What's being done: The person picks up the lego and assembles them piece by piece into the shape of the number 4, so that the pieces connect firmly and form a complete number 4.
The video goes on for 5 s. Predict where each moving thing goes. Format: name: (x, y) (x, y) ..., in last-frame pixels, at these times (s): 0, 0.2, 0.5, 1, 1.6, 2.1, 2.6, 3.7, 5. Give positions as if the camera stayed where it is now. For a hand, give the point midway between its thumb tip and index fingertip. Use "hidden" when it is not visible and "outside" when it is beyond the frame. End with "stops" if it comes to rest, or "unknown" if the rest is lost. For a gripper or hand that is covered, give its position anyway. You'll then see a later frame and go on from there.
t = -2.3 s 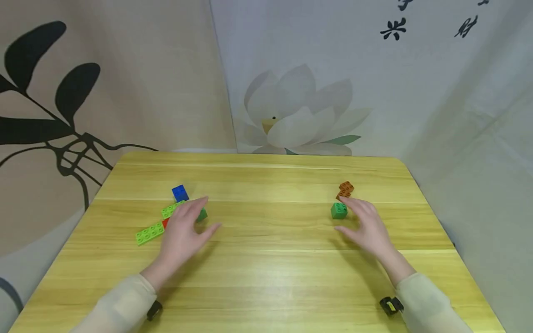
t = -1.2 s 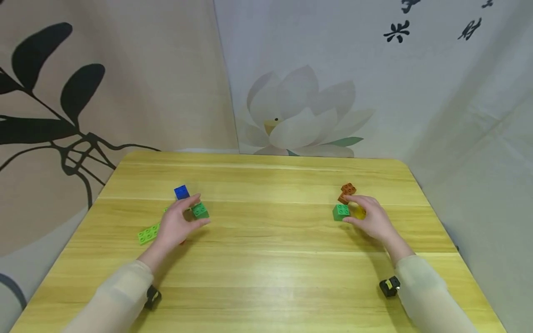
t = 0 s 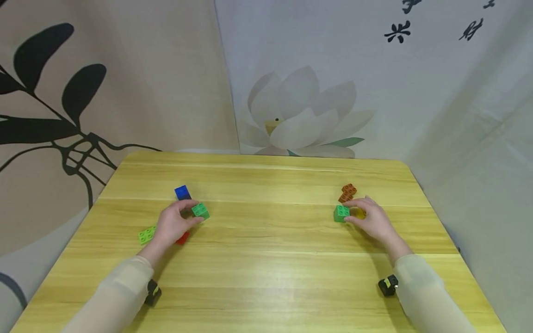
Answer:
green square brick: (201, 212) (201, 211) (202, 211) (216, 210) (234, 217) (248, 217) (268, 216) (275, 215) (278, 216)
green square brick: (341, 214) (341, 212) (337, 208) (324, 211) (299, 220) (287, 221) (285, 221) (276, 227) (276, 227)
left hand: (195, 210) (196, 211) (198, 210) (212, 209) (230, 216) (244, 217) (264, 216) (272, 213) (273, 215)
right hand: (339, 211) (338, 209) (334, 207) (320, 211) (294, 221) (283, 220) (283, 220) (274, 221) (274, 222)

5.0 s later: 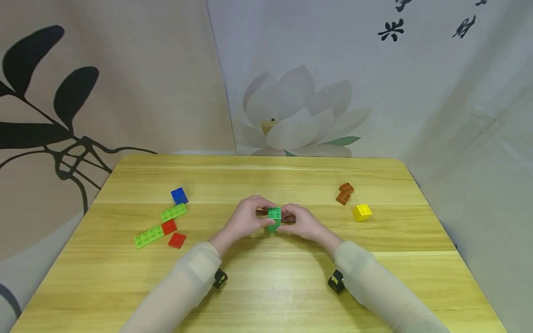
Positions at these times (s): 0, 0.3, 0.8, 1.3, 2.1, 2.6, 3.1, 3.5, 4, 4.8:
left hand: (271, 215) (271, 216) (271, 216) (271, 216) (270, 214) (254, 212) (235, 218) (209, 214) (171, 211) (154, 224)

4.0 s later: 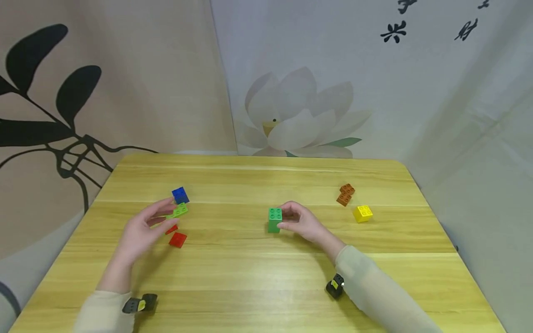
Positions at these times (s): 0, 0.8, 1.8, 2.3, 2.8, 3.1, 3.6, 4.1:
lime green long plate: (150, 235) (150, 235) (150, 235) (149, 235) (149, 235) (146, 233) (159, 225) (192, 218)
left hand: (172, 210) (154, 223) (153, 233) (152, 234) (151, 235) (148, 233) (160, 224) (192, 219)

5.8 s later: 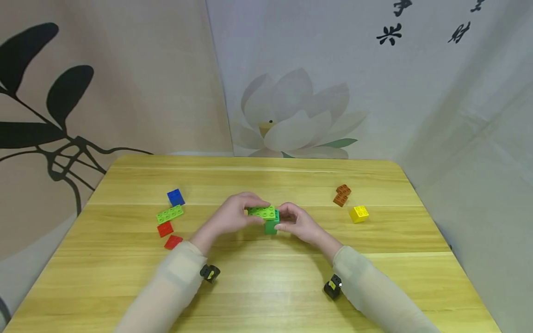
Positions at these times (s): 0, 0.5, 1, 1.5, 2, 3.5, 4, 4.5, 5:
left hand: (262, 213) (266, 213) (266, 213) (267, 214) (267, 214) (267, 213) (262, 206) (234, 203) (219, 209)

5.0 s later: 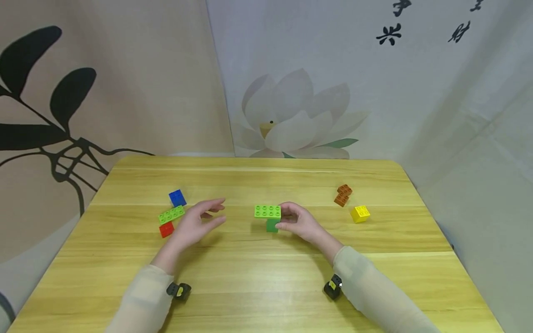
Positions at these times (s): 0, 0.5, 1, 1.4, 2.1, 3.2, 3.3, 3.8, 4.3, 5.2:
lime green long plate: (172, 215) (172, 215) (172, 215) (172, 215) (173, 214) (173, 214) (173, 214) (171, 212) (178, 208) (241, 211)
left hand: (220, 209) (198, 206) (177, 207) (171, 209) (173, 212) (172, 213) (171, 213) (170, 211) (178, 207) (242, 209)

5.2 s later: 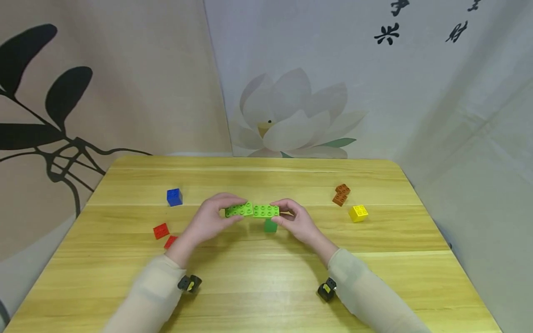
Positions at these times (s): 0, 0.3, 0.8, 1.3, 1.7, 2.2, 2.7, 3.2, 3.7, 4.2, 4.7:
lime green long plate: (239, 211) (251, 210) stops
left hand: (240, 209) (252, 209) stops

